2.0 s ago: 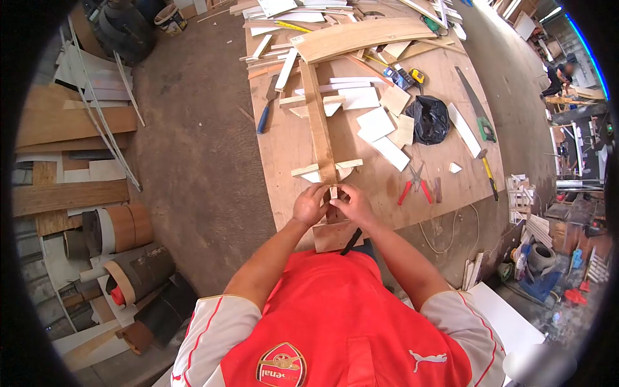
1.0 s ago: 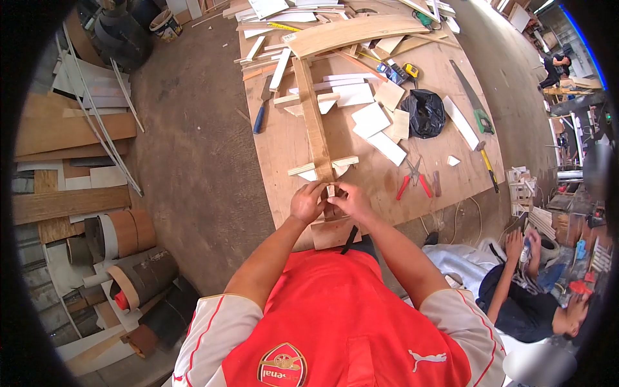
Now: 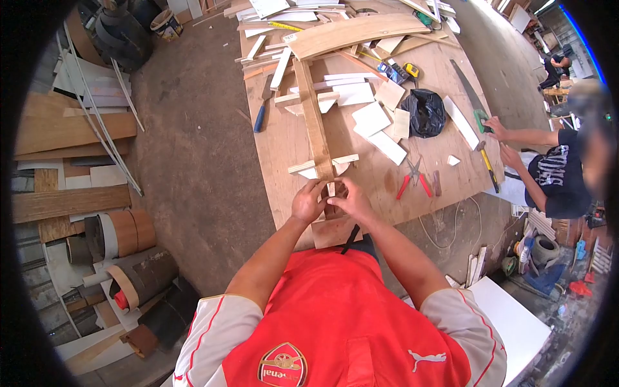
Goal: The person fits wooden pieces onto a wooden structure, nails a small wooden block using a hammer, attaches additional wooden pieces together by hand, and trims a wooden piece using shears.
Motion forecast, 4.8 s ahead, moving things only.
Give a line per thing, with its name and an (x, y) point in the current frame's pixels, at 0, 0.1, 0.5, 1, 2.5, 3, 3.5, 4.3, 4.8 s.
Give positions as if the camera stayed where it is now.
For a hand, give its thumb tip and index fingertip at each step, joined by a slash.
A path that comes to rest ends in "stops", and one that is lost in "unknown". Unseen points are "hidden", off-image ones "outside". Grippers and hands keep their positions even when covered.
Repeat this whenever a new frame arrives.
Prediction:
small triangular wooden block: (331, 189) (331, 189) (330, 189) (331, 188) (331, 189) (333, 187) (370, 191) (427, 195) (416, 191)
left hand: (326, 198)/(326, 182) (327, 199)/(325, 182) (328, 200)/(324, 182) (326, 200)/(324, 183) (325, 200)/(324, 184) (329, 199)/(326, 182) (370, 202)/(363, 189) (433, 204)/(426, 196) (423, 198)/(411, 194)
right hand: (329, 201)/(337, 180) (329, 203)/(339, 181) (333, 208)/(338, 191) (333, 197)/(334, 179) (330, 200)/(333, 183) (337, 196)/(337, 181) (373, 183)/(370, 185) (428, 185)/(425, 191) (441, 198)/(446, 191)

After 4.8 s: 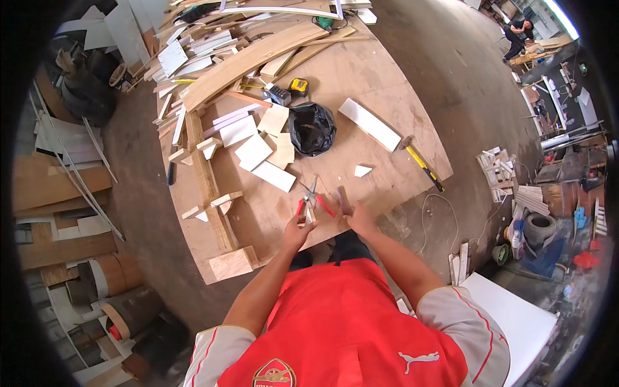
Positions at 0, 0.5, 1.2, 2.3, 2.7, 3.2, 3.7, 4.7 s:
small triangular wooden block: (309, 216) (322, 181) (311, 147) (264, 170) (259, 175) (266, 192) (275, 236) (209, 247)
rectangular plywood piece with one white face: (282, 150) (282, 150) (282, 150) (283, 152) (296, 145) (292, 151) (291, 215) (220, 220)
left hand: (316, 223)/(307, 219) (333, 185)/(320, 182) (318, 152)/(305, 149) (270, 169)/(262, 171) (263, 173)/(257, 174) (269, 188)/(267, 186) (279, 233)/(278, 227) (199, 246)/(206, 244)
right hand: (346, 217)/(355, 207) (347, 178)/(349, 172) (309, 121)/(309, 121) (280, 151)/(273, 139) (297, 156)/(284, 142) (290, 148)/(291, 138) (295, 231)/(291, 214) (214, 229)/(214, 221)

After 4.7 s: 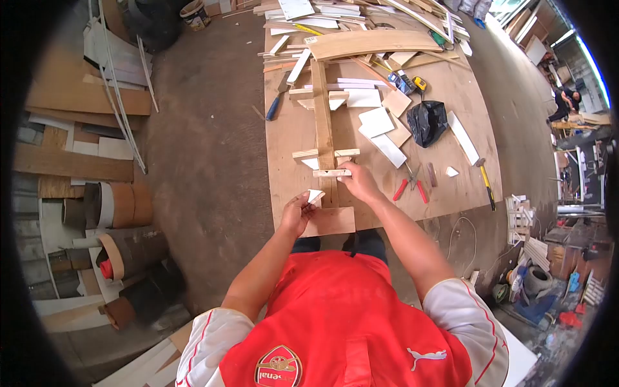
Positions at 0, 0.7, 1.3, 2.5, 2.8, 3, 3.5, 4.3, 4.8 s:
small triangular wooden block: (315, 196) (318, 186) (316, 186) (315, 176) (314, 168) (307, 149) (311, 125) (307, 126) (305, 127)
rectangular plywood piece with one white face: (332, 173) (328, 174) (328, 175) (327, 129) (317, 120) (318, 121) (318, 123) stops
left hand: (305, 193)/(311, 193) (308, 183)/(314, 184) (305, 182)/(312, 184) (305, 170)/(309, 173) (304, 162)/(309, 164) (297, 144)/(303, 145) (301, 122)/(305, 124) (298, 123)/(302, 126) (296, 125)/(300, 128)
right hand: (339, 178)/(340, 170) (336, 178)/(334, 169) (335, 179)/(334, 170) (335, 132)/(335, 126) (327, 121)/(327, 116) (329, 121)/(326, 116) (336, 122)/(329, 118) (335, 125)/(329, 121) (336, 125)/(330, 123)

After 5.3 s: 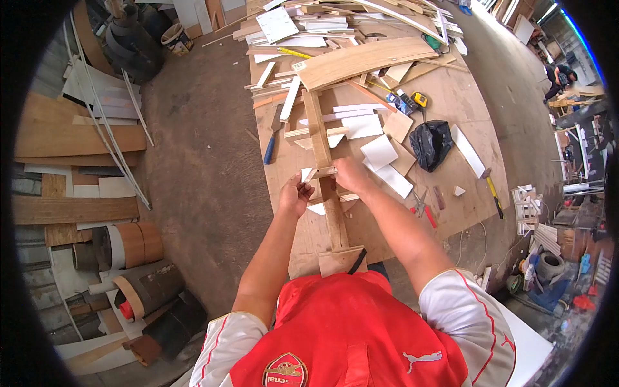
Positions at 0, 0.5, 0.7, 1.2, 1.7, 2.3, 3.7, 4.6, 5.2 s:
small triangular wooden block: (308, 175) (301, 176) (290, 176) (291, 180) (310, 170) (305, 174) (424, 215) (469, 264) (468, 265)
rectangular plywood piece with one white face: (322, 172) (321, 173) (321, 173) (332, 165) (345, 160) (334, 165) (448, 222) (476, 260) (473, 267)
left hand: (297, 173)/(302, 175) (291, 174)/(296, 176) (281, 176)/(287, 177) (282, 182)/(286, 183) (306, 174)/(306, 170) (298, 176)/(299, 176) (432, 223)/(428, 224) (470, 271)/(471, 253) (466, 266)/(465, 259)
right hand: (336, 174)/(334, 169) (337, 173)/(336, 172) (335, 175)/(334, 172) (343, 177)/(347, 168) (351, 161)/(356, 159) (336, 169)/(340, 159) (446, 227)/(449, 214) (479, 259)/(473, 255) (479, 266)/(483, 251)

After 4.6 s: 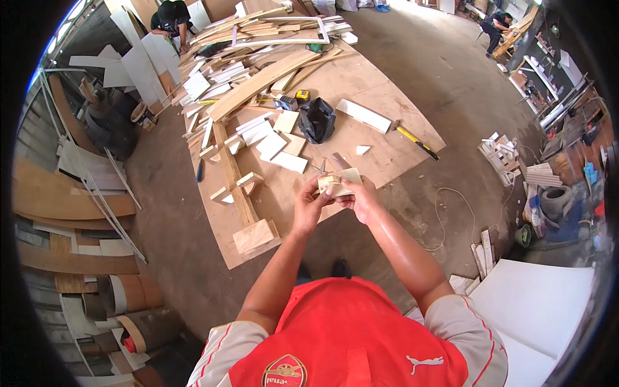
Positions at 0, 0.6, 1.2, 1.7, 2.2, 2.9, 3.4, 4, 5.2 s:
small triangular wooden block: (327, 183) (337, 188) (341, 177) (347, 168) (352, 131) stops
rectangular plywood piece with one white face: (345, 181) (349, 190) (351, 177) (349, 163) (357, 126) (355, 121) (356, 122) (356, 125) (353, 115)
left hand: (329, 188)/(326, 173) (326, 187)/(333, 185) (329, 175)/(337, 177) (345, 168)/(349, 170) (354, 138)/(351, 130) (347, 135)/(347, 127) (348, 136)/(349, 127) (348, 136)/(349, 129) (311, 127)/(305, 123)
right hand: (343, 177)/(342, 178) (349, 184)/(358, 172) (349, 180)/(362, 167) (354, 172)/(357, 164) (359, 132)/(359, 126) (357, 133)/(358, 126) (359, 133)/(361, 128) (359, 135)/(360, 128) (313, 121)/(313, 121)

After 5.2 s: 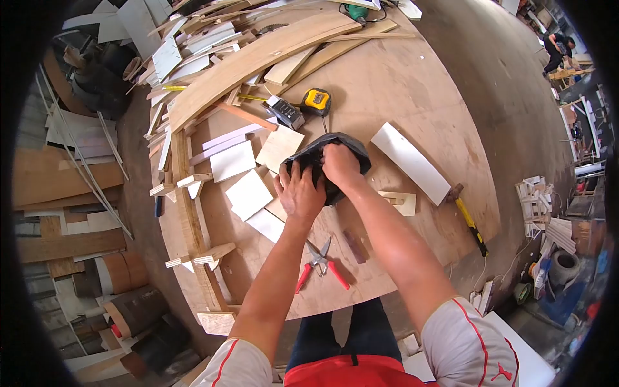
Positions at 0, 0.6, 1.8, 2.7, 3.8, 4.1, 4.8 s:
small metal nail: hidden (329, 156) (343, 156) (423, 193) hidden hidden hidden
left hand: (320, 179)/(310, 166) (321, 171)/(318, 163) (312, 152)/(313, 161) (386, 215)/(385, 188) (388, 208)/(391, 195) stops
right hand: (326, 159)/(327, 159) (333, 159)/(334, 164) (335, 155)/(334, 158) (427, 196)/(424, 197) (406, 200)/(409, 200) stops

